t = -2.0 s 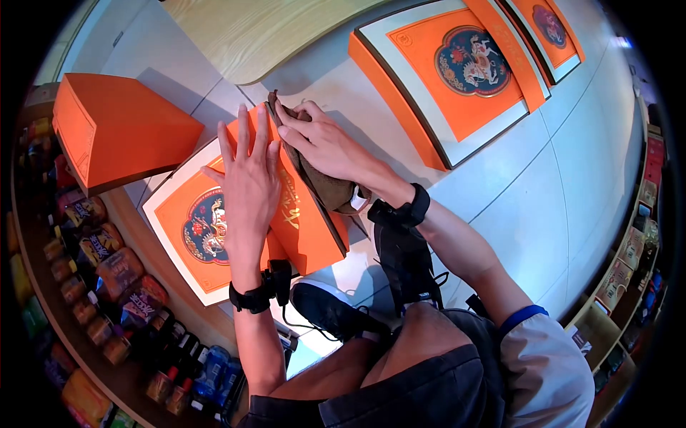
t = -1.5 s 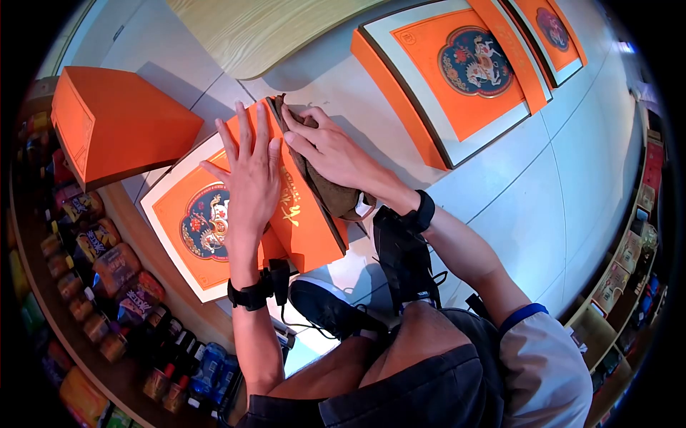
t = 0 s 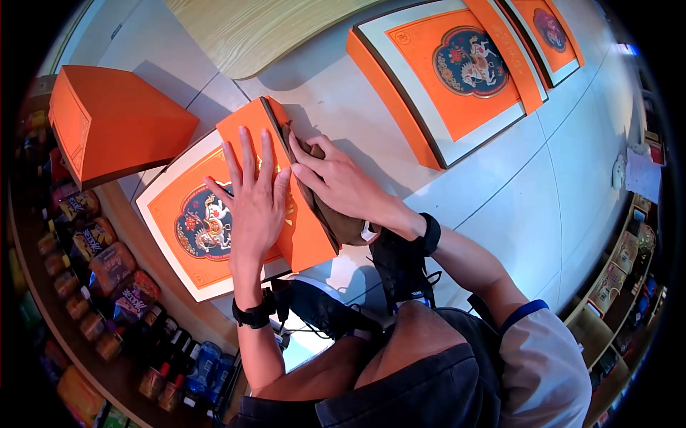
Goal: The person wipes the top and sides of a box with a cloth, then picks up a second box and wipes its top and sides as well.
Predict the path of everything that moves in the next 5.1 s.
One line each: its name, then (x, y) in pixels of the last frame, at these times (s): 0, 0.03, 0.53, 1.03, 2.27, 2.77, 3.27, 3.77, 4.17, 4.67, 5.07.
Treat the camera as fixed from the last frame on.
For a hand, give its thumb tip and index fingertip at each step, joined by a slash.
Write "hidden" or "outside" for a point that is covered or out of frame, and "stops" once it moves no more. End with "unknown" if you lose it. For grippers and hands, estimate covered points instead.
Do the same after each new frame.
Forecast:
brown cloth: (332, 205) (334, 206) (340, 225) (349, 231) (363, 233) (366, 232) (383, 214) (327, 143) (332, 160) (306, 101) (292, 117)
right hand: (298, 167)/(294, 140) (298, 168)/(295, 141) (310, 193)/(306, 160) (317, 206)/(314, 171) (339, 250)/(335, 218) (343, 259)/(339, 227) (367, 182)/(373, 152) (324, 124)/(341, 96) (324, 159)/(323, 139) (310, 106)/(316, 88) (278, 101)/(292, 122)

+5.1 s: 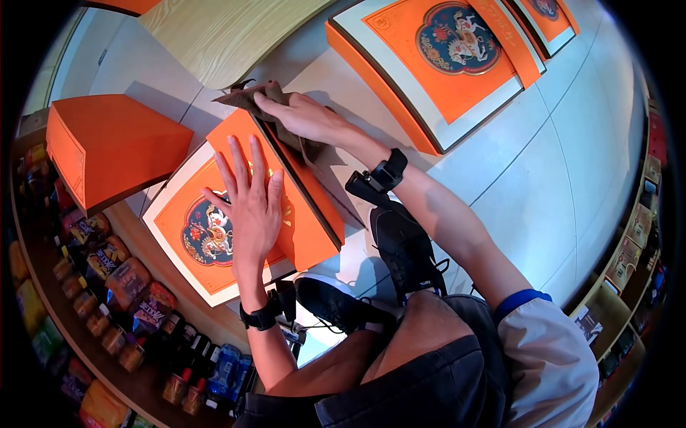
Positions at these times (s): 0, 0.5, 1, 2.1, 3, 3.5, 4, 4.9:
brown cloth: (277, 118) (283, 121) (284, 126) (299, 146) (310, 160) (312, 165) (318, 170) (329, 187)
right hand: (260, 105)/(279, 122) (258, 99)/(271, 111) (261, 111)/(277, 114) (278, 133)/(299, 137) (289, 150)/(310, 147) (292, 157)/(323, 157) (298, 165)/(321, 162) (310, 182)/(327, 178)

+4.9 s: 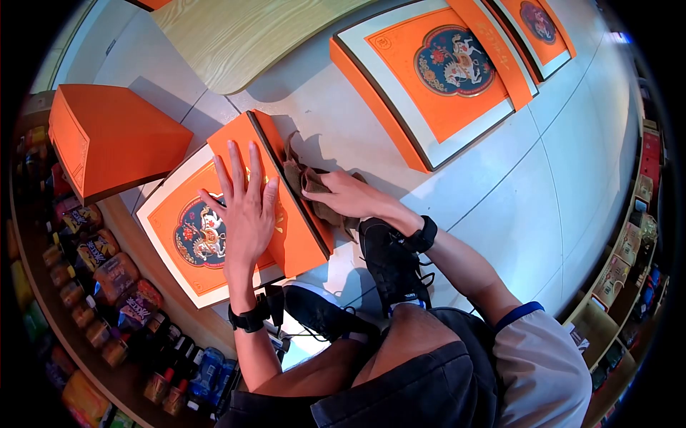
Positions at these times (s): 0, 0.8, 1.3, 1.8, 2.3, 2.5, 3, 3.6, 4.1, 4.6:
brown cloth: (320, 197) (311, 152) (305, 151) (307, 158) (306, 159) (307, 160) (303, 145) (302, 146) (296, 143) (293, 142)
right hand: (302, 191)/(319, 188) (301, 126)/(294, 101) (284, 124)/(274, 112) (287, 130)/(277, 128) (293, 132)/(277, 123) (288, 134)/(276, 118) (290, 113)/(279, 100) (280, 119)/(269, 110) (278, 119)/(264, 104) (275, 117)/(268, 95)

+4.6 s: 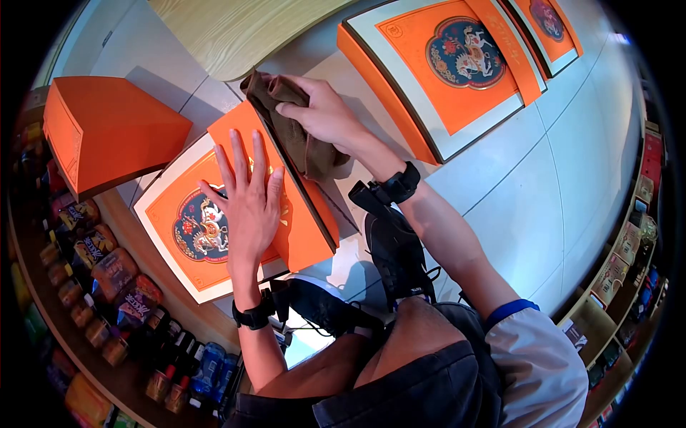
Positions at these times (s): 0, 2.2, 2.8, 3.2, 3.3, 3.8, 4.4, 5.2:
brown cloth: (298, 131) (316, 167) (317, 171) (328, 148) (329, 151) (324, 173) (310, 190) (336, 164)
right hand: (279, 104)/(271, 81) (296, 138)/(297, 136) (301, 143)/(294, 136) (334, 108)/(325, 101) (340, 106)/(327, 106) (340, 130)/(318, 137) (311, 206)/(301, 166) (324, 149)/(340, 126)

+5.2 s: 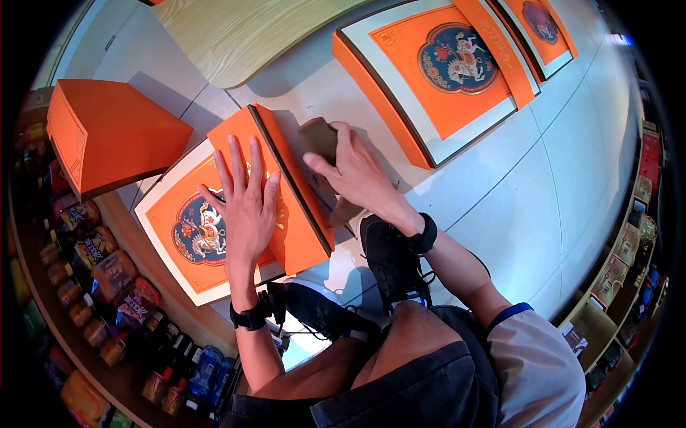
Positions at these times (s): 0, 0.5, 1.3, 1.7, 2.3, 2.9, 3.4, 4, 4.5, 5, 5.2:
brown cloth: (330, 169) (332, 194) (333, 193) (334, 196) (332, 202) (332, 207) (336, 199) (333, 187) (334, 194) (336, 201) (337, 204)
right hand: (319, 155)/(335, 132) (300, 156)/(293, 130) (300, 156)/(294, 143) (302, 161)/(294, 149) (302, 170)/(294, 150) (304, 179)/(292, 157) (319, 166)/(305, 148) (305, 155)/(297, 141) (305, 162)/(296, 150) (307, 171)/(300, 157) (307, 177)/(301, 162)

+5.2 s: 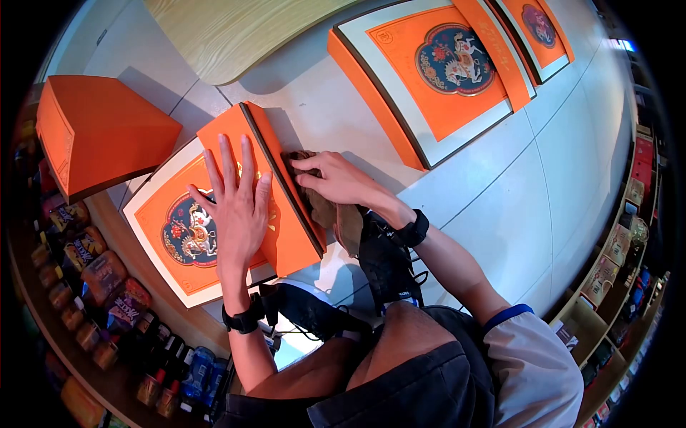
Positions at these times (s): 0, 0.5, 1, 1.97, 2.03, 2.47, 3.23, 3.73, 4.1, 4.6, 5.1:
brown cloth: (329, 204) (330, 208) (333, 213) (352, 219) (350, 216) (343, 216) (340, 219) (342, 224) (343, 225) (344, 230) (345, 237)
right hand: (299, 177)/(293, 161) (298, 181)/(293, 162) (300, 187)/(292, 165) (327, 192)/(315, 172) (329, 185)/(321, 167) (314, 185)/(304, 164) (310, 190)/(298, 175) (310, 195)/(301, 182) (312, 197)/(301, 182) (312, 202)/(301, 183) (314, 208)/(301, 188)

